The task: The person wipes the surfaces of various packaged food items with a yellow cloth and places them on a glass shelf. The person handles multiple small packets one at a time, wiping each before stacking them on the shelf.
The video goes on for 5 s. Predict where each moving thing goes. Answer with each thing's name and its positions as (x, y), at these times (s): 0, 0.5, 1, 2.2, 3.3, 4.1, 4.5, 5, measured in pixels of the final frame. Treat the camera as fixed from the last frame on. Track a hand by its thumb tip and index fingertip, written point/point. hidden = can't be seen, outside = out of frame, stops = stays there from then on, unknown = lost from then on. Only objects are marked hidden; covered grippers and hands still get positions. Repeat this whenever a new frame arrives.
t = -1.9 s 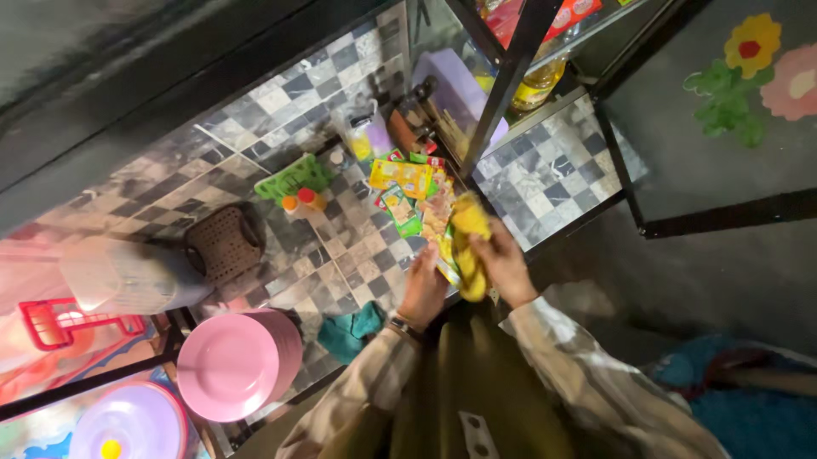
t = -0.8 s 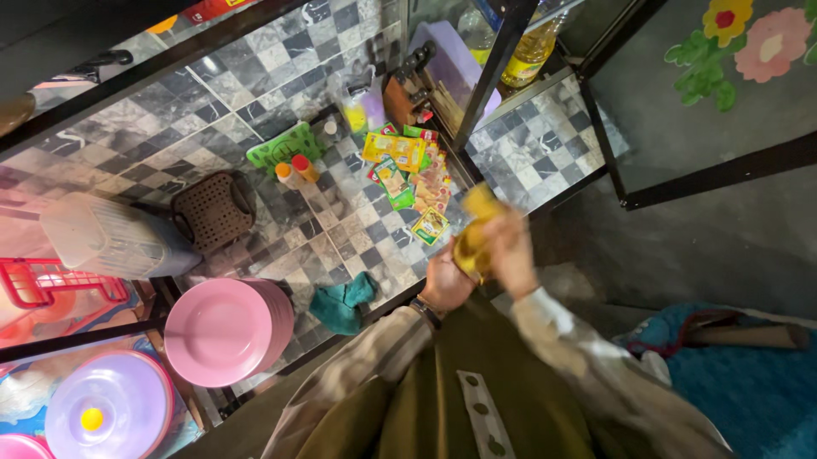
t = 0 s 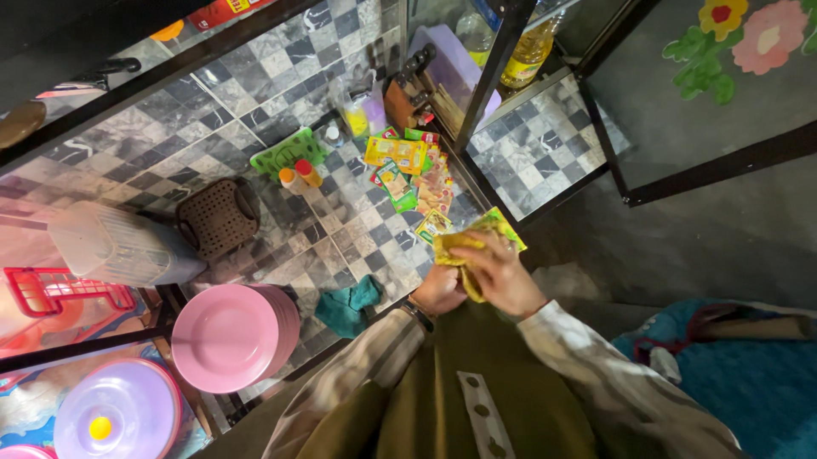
yellow cloth: (462, 254) (533, 205) (488, 226) (478, 240) (500, 205) (506, 205) (468, 247) (556, 189)
green and white mayonnaise packet: (493, 236) (475, 239) (463, 246) (475, 218) (475, 244) (467, 232) (470, 209) (475, 228)
left hand: (470, 254)/(483, 240) (468, 272)/(476, 232) (461, 278)/(465, 233) (450, 240)/(466, 223) (473, 279)/(483, 241) (463, 271)/(464, 224) (439, 232)/(465, 219) (452, 235)/(469, 215)
right hand: (476, 265)/(461, 248) (542, 210)/(531, 189) (483, 245)/(475, 229) (491, 250)/(481, 234) (504, 221)/(493, 201) (512, 217)/(500, 197) (492, 273)/(466, 249) (547, 206)/(553, 176)

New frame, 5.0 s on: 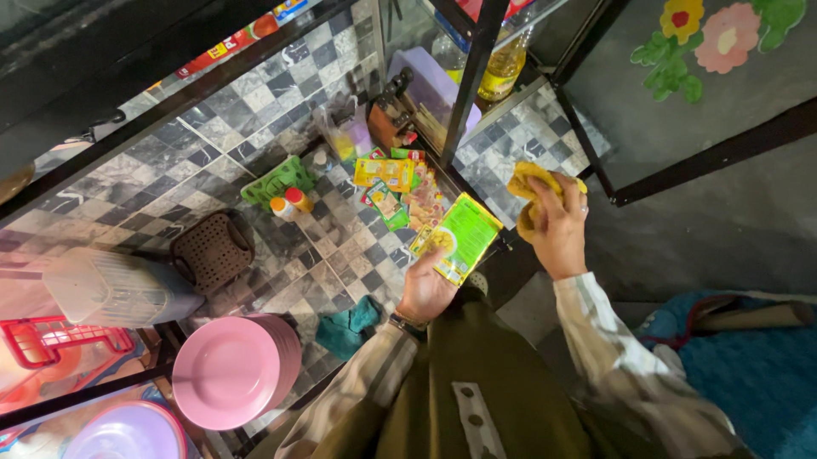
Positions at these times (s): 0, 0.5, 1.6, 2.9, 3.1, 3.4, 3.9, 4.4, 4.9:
yellow cloth: (534, 194) (475, 219) (459, 255) (480, 241) (452, 235) (531, 176) (477, 212) (484, 222) (510, 204)
green and white mayonnaise packet: (461, 238) (456, 254) (463, 278) (446, 251) (487, 210) (470, 222) (467, 237) (456, 226) (470, 228)
left hand: (439, 248)/(454, 226) (462, 285)/(461, 235) (462, 275)/(464, 247) (455, 269)/(461, 240) (466, 265)/(467, 232) (470, 266)/(470, 222) (469, 260)/(468, 223) (440, 225)/(455, 208) (437, 228)/(465, 215)
right hand: (527, 211)/(529, 182) (484, 239)/(464, 218) (471, 274)/(454, 260) (496, 252)/(494, 227) (479, 257)/(452, 233) (535, 204)/(530, 165) (494, 240)/(471, 214) (495, 244)/(488, 232) (507, 226)/(515, 193)

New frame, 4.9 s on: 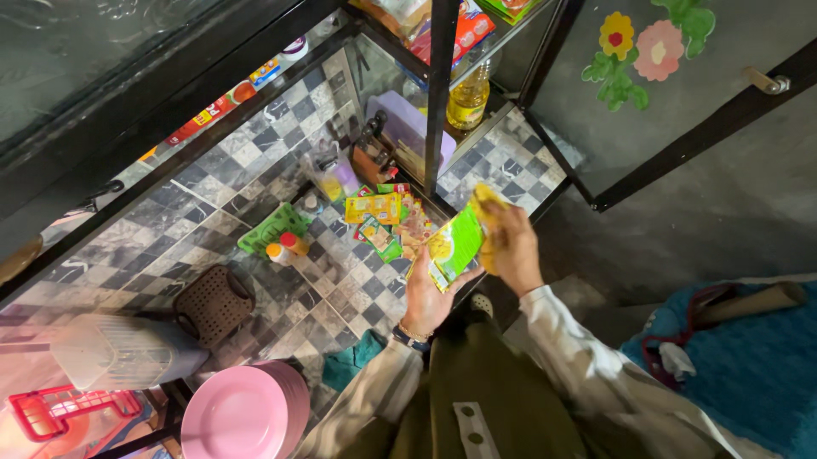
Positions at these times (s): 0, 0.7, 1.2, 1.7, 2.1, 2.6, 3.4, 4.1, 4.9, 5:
yellow cloth: (489, 221) (514, 228) (449, 243) (499, 215) (465, 234) (442, 259) (474, 228) (509, 213) (493, 209) (451, 238)
green and white mayonnaise packet: (453, 247) (472, 237) (471, 219) (450, 243) (452, 257) (481, 235) (451, 258) (451, 246) (446, 245) (442, 253)
left hand: (421, 251)/(448, 235) (431, 255)/(451, 235) (442, 249)/(447, 222) (426, 251)/(441, 219) (438, 249)/(459, 230) (455, 271)/(465, 234) (434, 239)/(455, 227) (426, 249)/(442, 227) (439, 267)/(440, 238) (427, 253)/(440, 237)
right hand: (489, 241)/(492, 210) (504, 234)/(501, 214) (456, 262)/(450, 243) (504, 226)/(498, 204) (475, 253)/(465, 232) (456, 281)/(440, 265) (474, 261)/(461, 236) (512, 230)/(510, 199) (504, 222)/(493, 204) (473, 260)/(455, 239)

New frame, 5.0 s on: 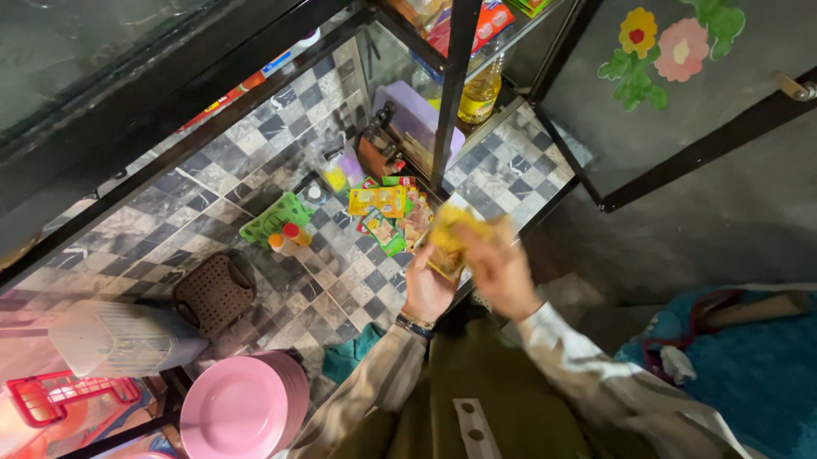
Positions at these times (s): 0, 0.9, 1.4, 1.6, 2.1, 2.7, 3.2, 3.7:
yellow cloth: (456, 233) (438, 247) (516, 192) (439, 249) (519, 192) (476, 213) (438, 255) (526, 203)
green and white mayonnaise packet: (446, 247) (470, 224) (445, 239) (456, 224) (449, 242) (450, 253) (474, 230) (458, 252)
left hand: (431, 247)/(444, 232) (455, 277)/(456, 245) (440, 260)/(445, 232) (423, 243)/(439, 228) (421, 247)/(442, 231) (452, 282)/(452, 240) (456, 281)/(464, 257) (451, 289)/(459, 244)
right hand: (477, 256)/(460, 234) (456, 267)/(434, 249) (517, 210)/(512, 185) (445, 276)/(431, 257) (516, 217)/(514, 189) (483, 231)/(468, 209) (443, 282)/(427, 260) (530, 219)/(521, 190)

